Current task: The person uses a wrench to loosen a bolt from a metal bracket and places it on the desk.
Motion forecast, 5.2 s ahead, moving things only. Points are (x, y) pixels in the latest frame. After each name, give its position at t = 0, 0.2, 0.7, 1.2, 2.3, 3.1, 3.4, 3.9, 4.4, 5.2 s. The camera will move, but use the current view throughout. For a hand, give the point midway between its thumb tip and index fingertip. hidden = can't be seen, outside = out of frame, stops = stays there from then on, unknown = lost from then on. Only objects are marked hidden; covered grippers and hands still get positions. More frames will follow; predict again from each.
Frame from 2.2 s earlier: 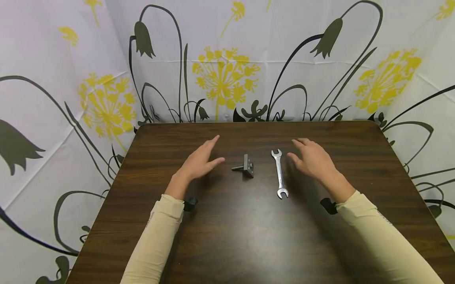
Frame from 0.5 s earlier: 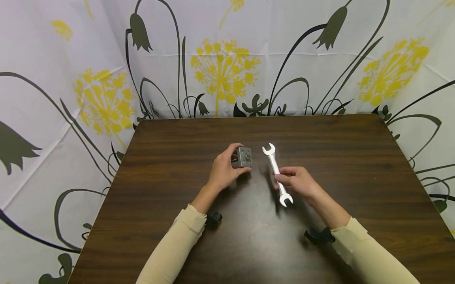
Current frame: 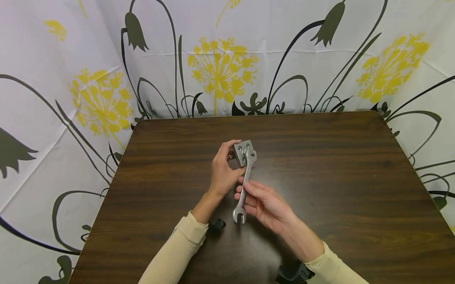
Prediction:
silver open-end wrench: (245, 185) (238, 186) (231, 182) (235, 187) (269, 175) (262, 135) (266, 125) (256, 167) (233, 184) (221, 170)
square metal bracket: (245, 152) (246, 152) (249, 154) (246, 152) (246, 154) (251, 160) (249, 158) (245, 154) (244, 150) (247, 152)
left hand: (238, 152) (239, 152) (242, 154) (240, 152) (239, 153) (244, 161) (242, 159) (238, 154) stops
right hand: (233, 182) (227, 183) (220, 177) (221, 187) (258, 181) (254, 132) (257, 124) (241, 162) (221, 178) (215, 168)

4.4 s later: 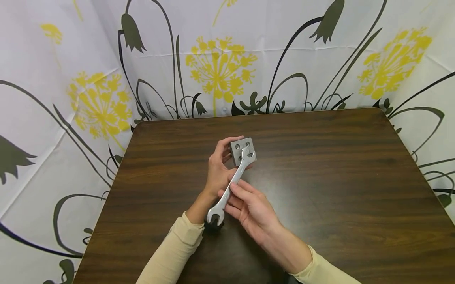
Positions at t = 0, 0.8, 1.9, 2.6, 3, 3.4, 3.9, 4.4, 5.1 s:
silver open-end wrench: (232, 185) (220, 171) (272, 170) (269, 130) (280, 140) (260, 179) (225, 178) (219, 168) (217, 159)
left hand: (236, 151) (239, 153) (238, 153) (243, 156) (236, 152) (234, 150) (235, 149) stops
right hand: (220, 179) (214, 170) (262, 174) (263, 129) (269, 144) (246, 176) (217, 176) (212, 166) (209, 157)

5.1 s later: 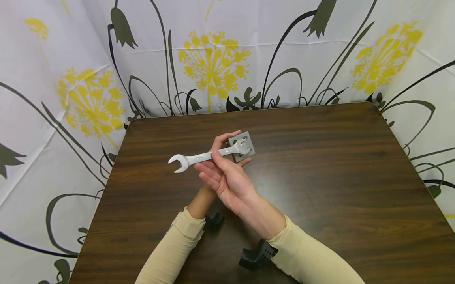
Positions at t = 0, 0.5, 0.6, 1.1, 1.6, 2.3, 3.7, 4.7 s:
silver open-end wrench: (210, 155) (218, 171) (220, 174) (237, 181) (267, 163) (247, 120) (214, 172) (231, 179)
right hand: (203, 153) (207, 171) (209, 174) (226, 181) (258, 168) (239, 114) (203, 170) (218, 181)

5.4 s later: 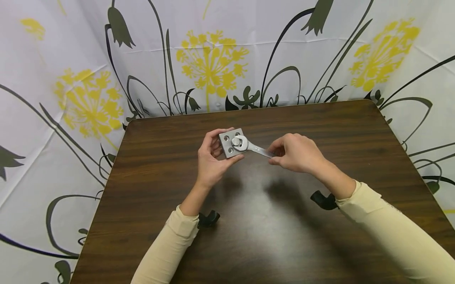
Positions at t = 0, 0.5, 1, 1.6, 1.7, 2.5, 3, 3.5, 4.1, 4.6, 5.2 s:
silver open-end wrench: (269, 155) (259, 123) (267, 123) (231, 164) (225, 167) (207, 166) (214, 168) (232, 177) (266, 153) (257, 122) (263, 146)
right hand: (259, 159) (253, 121) (256, 129) (219, 161) (214, 163) (195, 164) (200, 169) (220, 180) (256, 157) (249, 122) (249, 151)

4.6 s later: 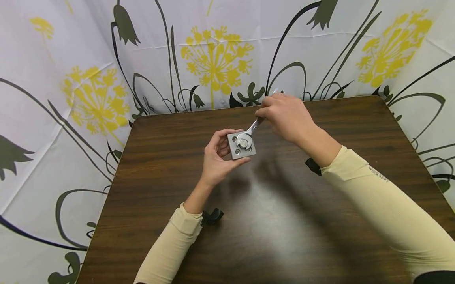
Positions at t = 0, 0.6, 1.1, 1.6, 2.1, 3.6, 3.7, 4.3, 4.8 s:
silver open-end wrench: (261, 118) (267, 143) (232, 167) (210, 158) (209, 148) (213, 146) (214, 150) (253, 172) (274, 145)
right hand: (252, 119) (252, 148) (220, 164) (202, 157) (200, 147) (204, 147) (204, 151) (241, 178) (265, 148)

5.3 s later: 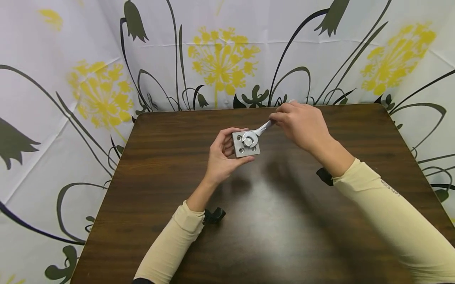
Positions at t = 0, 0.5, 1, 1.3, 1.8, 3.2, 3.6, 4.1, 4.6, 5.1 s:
silver open-end wrench: (271, 122) (281, 140) (236, 168) (215, 166) (212, 156) (264, 158) (270, 139) (285, 137) (295, 169) (294, 176)
square metal bracket: (246, 144) (239, 139) (238, 138) (241, 139) (242, 140) (239, 135) (237, 136) (239, 138) stops
silver hex bolt: (248, 141) (240, 138) (241, 138) (243, 138) (244, 138) (241, 134) (239, 134) (240, 136) stops
left hand: (237, 145) (231, 142) (230, 141) (233, 142) (232, 142) (231, 137) (230, 138) (231, 140) stops
right hand: (264, 120) (264, 146) (224, 164) (206, 166) (201, 159) (253, 161) (259, 142) (275, 141) (283, 171) (282, 177)

